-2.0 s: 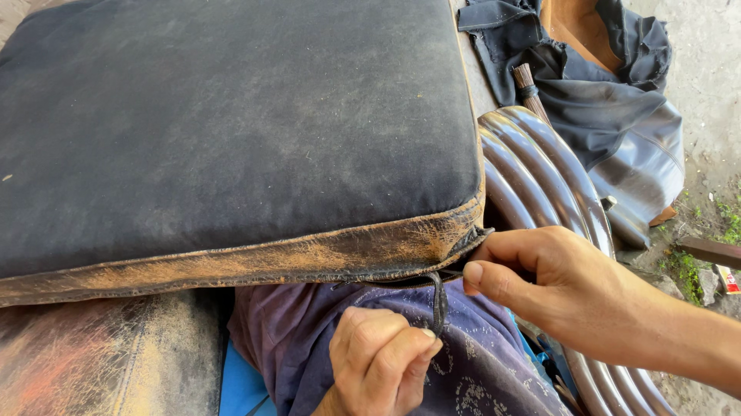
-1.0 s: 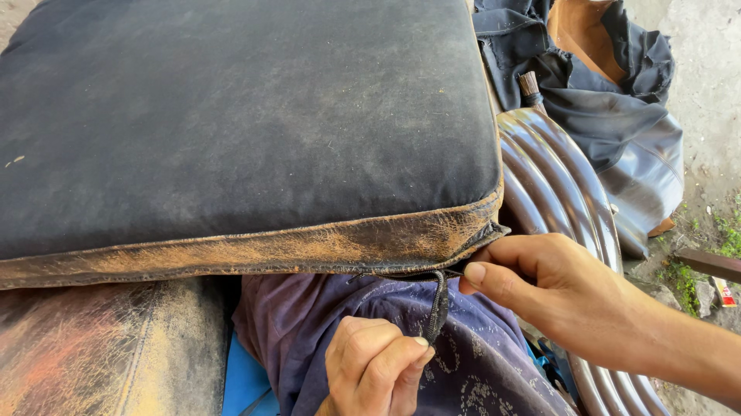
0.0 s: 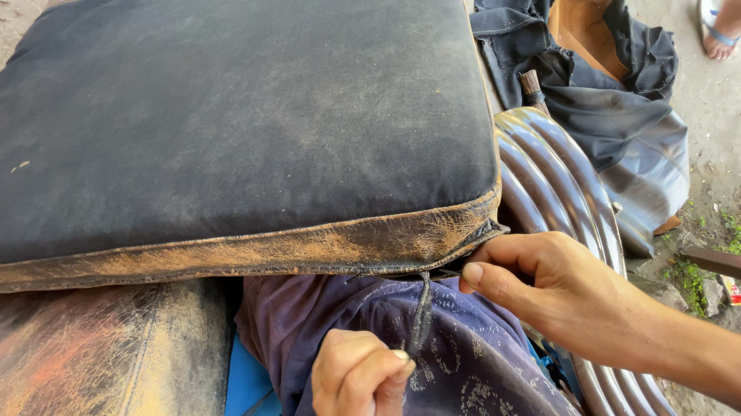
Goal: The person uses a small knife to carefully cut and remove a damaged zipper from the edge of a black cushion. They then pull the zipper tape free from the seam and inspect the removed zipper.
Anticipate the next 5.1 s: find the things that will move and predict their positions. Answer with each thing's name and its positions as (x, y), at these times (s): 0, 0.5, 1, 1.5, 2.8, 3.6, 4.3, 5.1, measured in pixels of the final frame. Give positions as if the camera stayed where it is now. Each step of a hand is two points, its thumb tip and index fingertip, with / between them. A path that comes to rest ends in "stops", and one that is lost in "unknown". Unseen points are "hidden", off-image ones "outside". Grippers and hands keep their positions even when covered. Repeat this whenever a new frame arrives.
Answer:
small blue-handled thread snips: (452, 274) (441, 275) (433, 275) (434, 276) (420, 279) (411, 279) stops
dark zipper tape strip: (421, 317) (420, 319) (414, 322) (412, 322) (405, 338) (401, 346) (395, 347) (388, 350)
left hand: (420, 354)/(396, 351) (416, 362)/(394, 360) (412, 368)/(389, 366) (405, 370)/(382, 367) (410, 390)/(386, 393) (412, 413)/(387, 415) (401, 413)/outside outside
right hand: (464, 272)/(486, 305) (452, 275)/(475, 304) (441, 276)/(462, 299) (444, 277)/(470, 302) (429, 282)/(456, 298) (420, 284)/(445, 301) (427, 288)/(444, 301) (423, 282)/(445, 297)

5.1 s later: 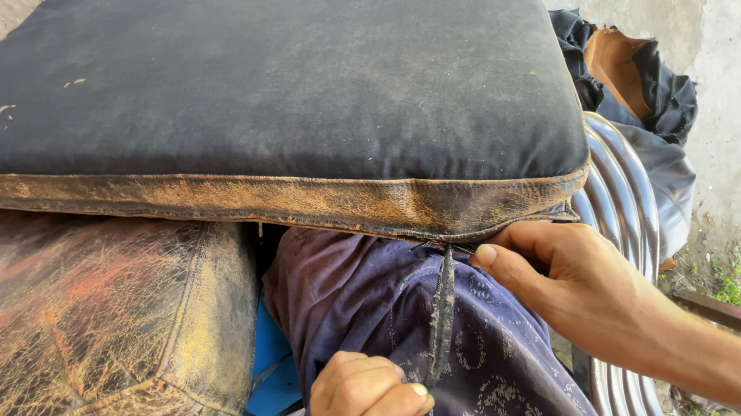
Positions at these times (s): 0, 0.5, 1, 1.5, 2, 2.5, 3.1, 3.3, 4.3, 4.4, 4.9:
black cushion with worn brown leather edge: (310, 76) (310, 76) (310, 76) (308, 73) (306, 70) (302, 67) (289, 78) (286, 79) (275, 77) stops
small blue-handled thread snips: (468, 251) (462, 249) (584, 266) (550, 323) (579, 184) (526, 276) (478, 279) (472, 270) (449, 258) stops
dark zipper tape strip: (442, 317) (441, 319) (444, 297) (472, 289) (467, 302) (446, 311) (437, 334) (437, 339) (423, 345) (424, 347) (411, 355)
left hand: (441, 388)/(420, 385) (430, 409)/(422, 402) (376, 300)/(369, 294) (493, 278)/(479, 219) (448, 250)/(455, 228) (433, 300)/(444, 273) (447, 317)/(437, 297) (445, 319)/(435, 298) (434, 324)/(421, 308) (434, 325)/(421, 308) (418, 335)/(411, 316)
right hand: (481, 256)/(494, 276) (472, 252)/(484, 275) (559, 286)/(552, 243) (514, 339)/(505, 304) (575, 206)/(549, 148) (518, 279)/(505, 261) (479, 287)/(474, 279) (475, 280)/(474, 271) (460, 265)/(475, 274) (450, 263)/(464, 272) (453, 261)/(465, 268)

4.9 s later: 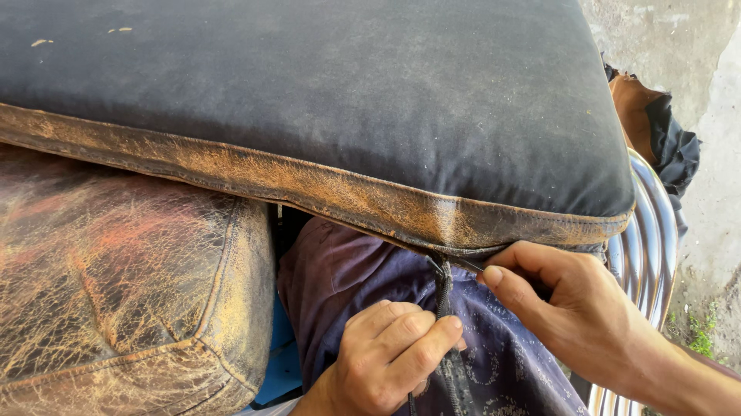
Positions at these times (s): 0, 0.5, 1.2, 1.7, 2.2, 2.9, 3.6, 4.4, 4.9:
small blue-handled thread snips: (477, 269) (465, 269) (539, 247) (506, 278) (475, 315) (488, 224) (488, 286) (473, 251) (471, 253)
dark zipper tape strip: (452, 356) (452, 311) (561, 341) (509, 306) (468, 279) (454, 245) (446, 258) (450, 256) (445, 261)
left hand: (456, 337)/(460, 318) (458, 340)/(467, 330) (534, 339)/(552, 322) (427, 347)/(476, 324) (465, 252)/(482, 268) (457, 259)/(456, 285) (449, 269)/(447, 291) (453, 267)/(448, 290) (446, 272)/(448, 291)
right hand: (487, 273)/(493, 282) (472, 276)/(479, 284) (555, 265)/(549, 252) (475, 288)/(502, 281) (474, 329)/(478, 288) (500, 243)/(496, 212) (483, 295)/(486, 282) (479, 260)/(502, 275) (482, 262)/(495, 269)

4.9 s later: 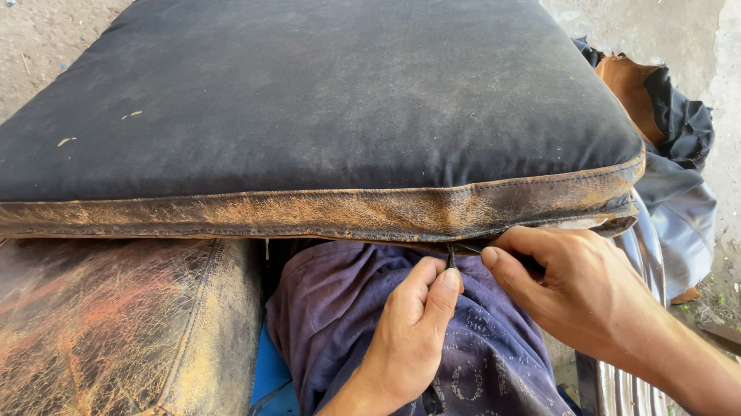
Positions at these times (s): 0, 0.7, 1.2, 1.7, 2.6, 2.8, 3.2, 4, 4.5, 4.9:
small blue-handled thread snips: (477, 250) (471, 245) (466, 252) (461, 248) (464, 250) (461, 248) (460, 245) (458, 243) (463, 246) (457, 244)
left hand: (454, 271)/(461, 291) (458, 275)/(457, 292) (446, 282)/(450, 301) (449, 281)/(454, 298) (451, 285)/(455, 301) stops
right hand: (489, 256)/(505, 261) (475, 252)/(505, 264) (476, 263)/(501, 270) (464, 256)/(495, 259) (467, 256)/(501, 269) (466, 253)/(498, 266) (464, 253)/(497, 263) (463, 250)/(503, 265) (464, 255)/(486, 255) (460, 249)/(491, 258)

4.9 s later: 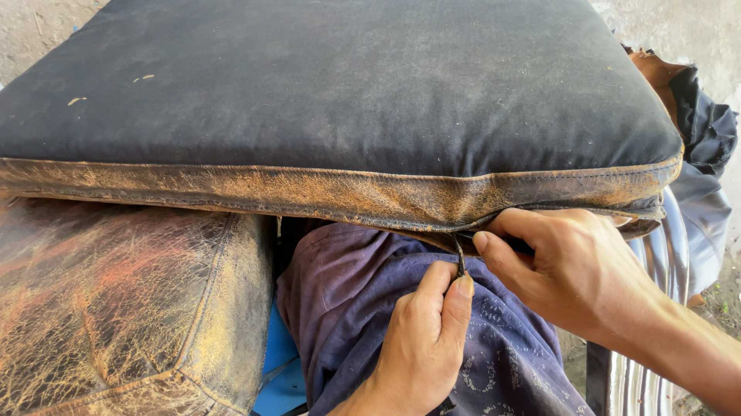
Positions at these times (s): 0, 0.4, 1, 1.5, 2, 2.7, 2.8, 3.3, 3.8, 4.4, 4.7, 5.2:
black cushion with worn brown leather edge: (352, 66) (352, 66) (352, 66) (367, 71) (377, 75) (377, 70) (375, 70) (368, 74) (351, 76) (344, 78) (340, 75) (339, 69)
small blue-handled thread snips: (475, 236) (473, 237) (491, 260) (491, 263) (482, 264) (486, 266) (482, 264) (480, 265) (477, 266) (475, 261) (471, 256) (470, 271)
dark zipper tape strip: (461, 263) (460, 268) (447, 268) (446, 274) (452, 272) (423, 287) (427, 287) (454, 277) (454, 269) (457, 264) (454, 263) (421, 264)
left hand: (465, 281)/(466, 289) (463, 285)/(463, 289) (441, 286)/(445, 300) (437, 278)/(454, 303) (438, 278)/(455, 305) (415, 274)/(433, 303) (420, 277)/(438, 306) (456, 295)/(461, 309) (462, 292)/(465, 297) (468, 284)/(471, 281) (464, 285)/(468, 278) (403, 282)/(410, 310)
right hand: (478, 241)/(509, 253) (477, 246)/(506, 255) (486, 274)/(500, 262) (484, 278)/(482, 247) (485, 279)/(489, 261) (470, 268)/(476, 244) (465, 264)/(474, 244) (463, 267)/(472, 259) (464, 270)/(466, 246) (477, 282)/(462, 245) (473, 275)/(459, 243) (468, 285)/(474, 253)

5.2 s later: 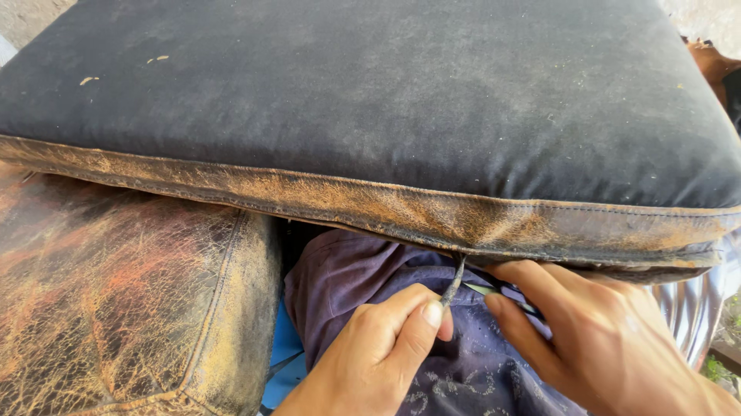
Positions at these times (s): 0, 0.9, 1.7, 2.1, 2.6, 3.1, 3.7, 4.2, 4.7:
black cushion with worn brown leather edge: (370, 66) (371, 42) (313, 64) (319, 61) (331, 62) stops
small blue-handled thread snips: (500, 294) (529, 247) (513, 166) (515, 158) (515, 275) (490, 262) (480, 264) (501, 278) (484, 282)
dark zipper tape strip: (453, 289) (504, 291) (451, 306) (424, 310) (427, 304) (423, 304) (408, 301) (402, 299) (408, 280)
left hand: (435, 310)/(438, 337) (516, 328)/(489, 348) (436, 335)/(410, 355) (401, 346)/(379, 365) (407, 342)/(383, 352) (406, 338)/(380, 352) (386, 330)/(355, 348) (375, 324)/(354, 355) (383, 282)/(380, 332)
right hand: (498, 309)/(505, 274) (538, 227)/(559, 215) (493, 143)/(517, 166) (495, 134)/(521, 164) (514, 281)/(522, 256) (474, 261)/(502, 274) (466, 261)/(493, 275) (474, 282)/(503, 271) (463, 294)/(479, 268)

